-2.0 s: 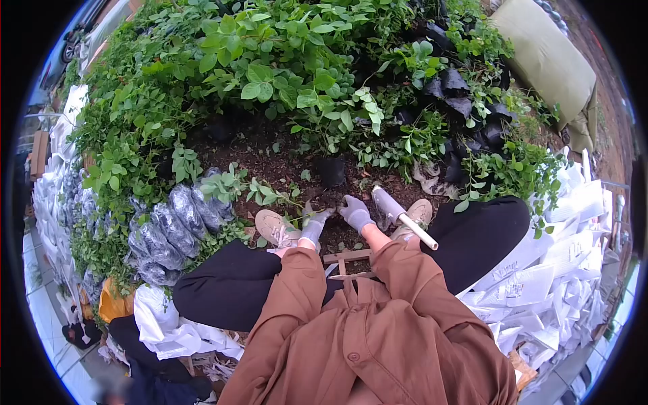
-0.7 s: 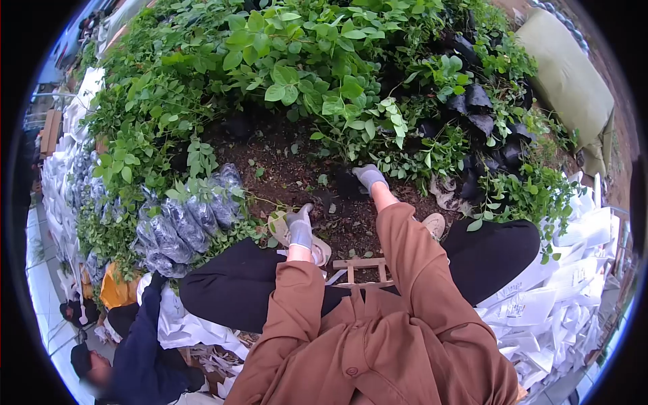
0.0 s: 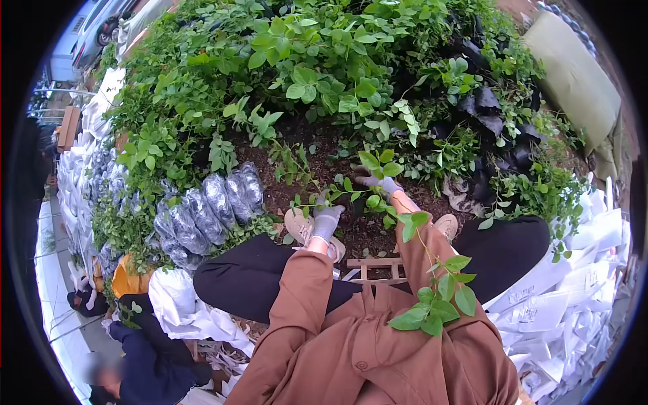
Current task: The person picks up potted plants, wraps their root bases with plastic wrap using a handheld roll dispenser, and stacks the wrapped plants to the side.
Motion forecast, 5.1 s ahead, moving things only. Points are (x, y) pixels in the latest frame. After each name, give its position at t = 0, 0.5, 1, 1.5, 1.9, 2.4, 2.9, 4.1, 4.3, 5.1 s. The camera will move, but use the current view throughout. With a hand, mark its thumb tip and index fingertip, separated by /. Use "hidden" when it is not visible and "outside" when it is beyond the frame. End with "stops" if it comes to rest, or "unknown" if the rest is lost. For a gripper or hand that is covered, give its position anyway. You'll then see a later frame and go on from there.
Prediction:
leafy seedling in black pot: (326, 198) (347, 185) (351, 174) (352, 177) (344, 170) (348, 175) (345, 182) (348, 184) (351, 186) (348, 178)
plastic wrap roll dispenser: (422, 215) (422, 215) (422, 215) (422, 215) (411, 217) (363, 174) (365, 175) stops
left hand: (343, 209)/(330, 195) (359, 196)/(341, 184) (358, 182)/(354, 166) (355, 183)/(351, 168) (347, 167)/(352, 164) (353, 175)/(349, 163) (353, 183)/(347, 166) (346, 176)/(343, 171) (346, 172)/(344, 171) (358, 178)/(344, 164)
right hand: (356, 180)/(353, 169) (361, 185)/(352, 172) (363, 184)/(359, 165) (360, 182)/(349, 170) (414, 223)/(425, 228) (363, 186)/(369, 186) (356, 191)/(368, 187) (373, 193)/(382, 186) (371, 195)/(386, 185) (365, 199)/(381, 185)

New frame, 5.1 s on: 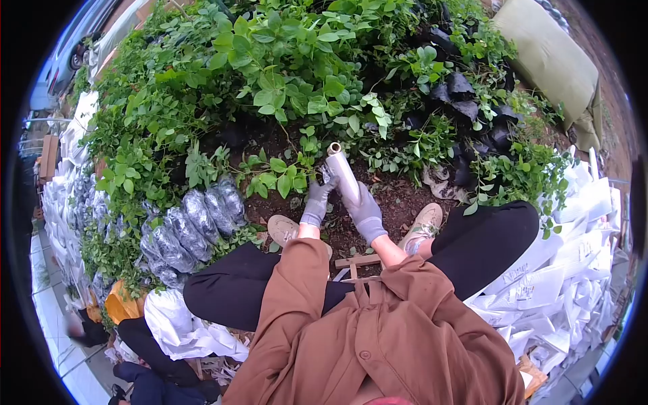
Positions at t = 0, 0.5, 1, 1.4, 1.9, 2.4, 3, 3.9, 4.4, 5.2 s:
leafy seedling in black pot: (326, 179) (315, 183) (322, 180) (325, 181) (327, 178) (313, 197) (259, 220) (268, 202) (302, 275) (289, 269)
plastic wrap roll dispenser: (344, 175) (369, 162) (345, 164) (341, 165) (341, 164) (329, 141) (344, 111) (301, 308) (294, 263) (287, 164)
left hand: (336, 178)/(320, 165) (323, 182)/(312, 171) (325, 180)/(320, 174) (339, 179)/(320, 167) (338, 174)/(335, 170) (300, 202)/(299, 194) (247, 230)/(236, 184) (252, 219)/(253, 190) (287, 275)/(301, 242) (261, 273)/(260, 237)
right hand: (345, 198)/(360, 183) (366, 185)/(384, 170) (346, 186)/(360, 170) (340, 192)/(355, 178) (347, 192)/(356, 170) (369, 153)/(375, 138) (395, 152)/(416, 116) (373, 288)/(352, 277) (319, 258)/(300, 239) (324, 225)/(307, 216)

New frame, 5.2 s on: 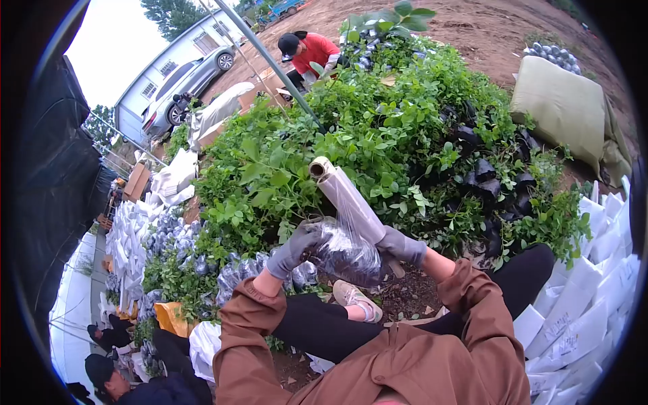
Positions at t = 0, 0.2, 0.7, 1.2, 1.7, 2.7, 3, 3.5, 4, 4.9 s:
leafy seedling in black pot: (342, 253) (339, 254) (345, 242) (330, 247) (380, 251) (380, 270) (381, 265) (357, 249) (355, 256) (364, 269)
plastic wrap roll dispenser: (350, 205) (363, 215) (364, 222) (364, 209) (344, 222) (343, 231) (358, 213) (355, 212) (337, 227) (393, 207)
left hand: (326, 251)/(331, 231) (335, 239)/(334, 227) (315, 244)/(303, 230) (309, 254)/(324, 240) (359, 251)/(367, 246) (356, 262)/(384, 259) (365, 255)/(360, 254) (352, 244)/(342, 237) (352, 246)/(340, 235) (343, 253)/(346, 245)
right hand: (368, 242)/(359, 239) (375, 255)/(365, 252) (360, 267)/(363, 249) (383, 241)/(387, 217) (376, 253)/(372, 240) (376, 254)/(371, 246) (383, 243)/(383, 231) (371, 235)/(381, 216) (361, 248)/(361, 227) (394, 214)/(400, 199)

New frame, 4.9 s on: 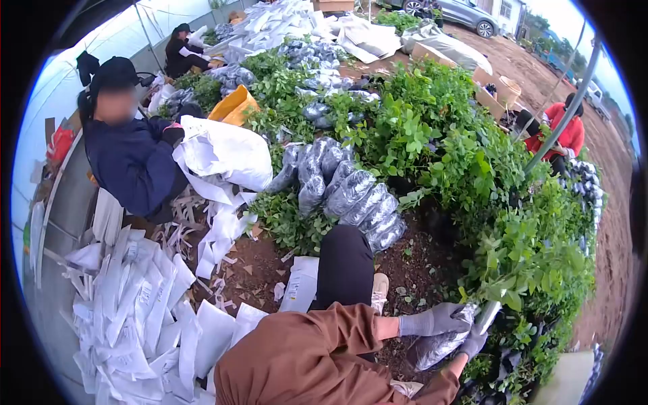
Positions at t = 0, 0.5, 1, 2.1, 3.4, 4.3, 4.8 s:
leafy seedling in black pot: (443, 336) (299, 170) hidden hidden (306, 181) hidden hidden
plastic wrap roll dispenser: (487, 317) (468, 325) (482, 322) (452, 355) (424, 378) stops
left hand: (468, 327)/(468, 317) (270, 177)/(279, 172) (496, 339)/(521, 320) (464, 347)/(461, 348) (464, 351)/(467, 342) unknown
right hand: (479, 317)/(491, 315) (453, 337)/(459, 341) (474, 335)/(465, 337) (449, 374)/(460, 377) (480, 346)/(473, 341) (488, 394)/(484, 387) unknown

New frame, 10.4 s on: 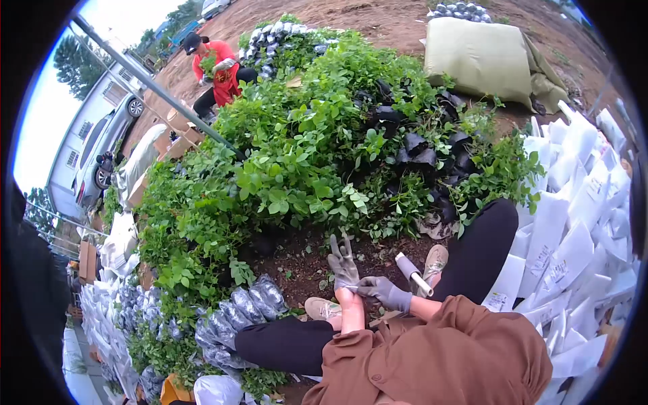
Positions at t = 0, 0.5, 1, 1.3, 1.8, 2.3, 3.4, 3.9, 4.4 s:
left hand: (348, 265)/(346, 250) (365, 257)/(361, 244) (349, 253)/(346, 240) (331, 256)/(346, 237) (326, 254)/(352, 237) (308, 252)/(321, 235) (359, 244)/(356, 246) (347, 252)/(352, 252) (344, 249)/(359, 247)
right hand: (358, 289)/(359, 292) (364, 290)/(362, 289) (361, 300)/(358, 294) (353, 307)/(348, 299) (373, 235)/(373, 237) (350, 289)/(351, 284) (350, 264)/(351, 265) (424, 161)/(426, 158) (379, 212)/(380, 214)

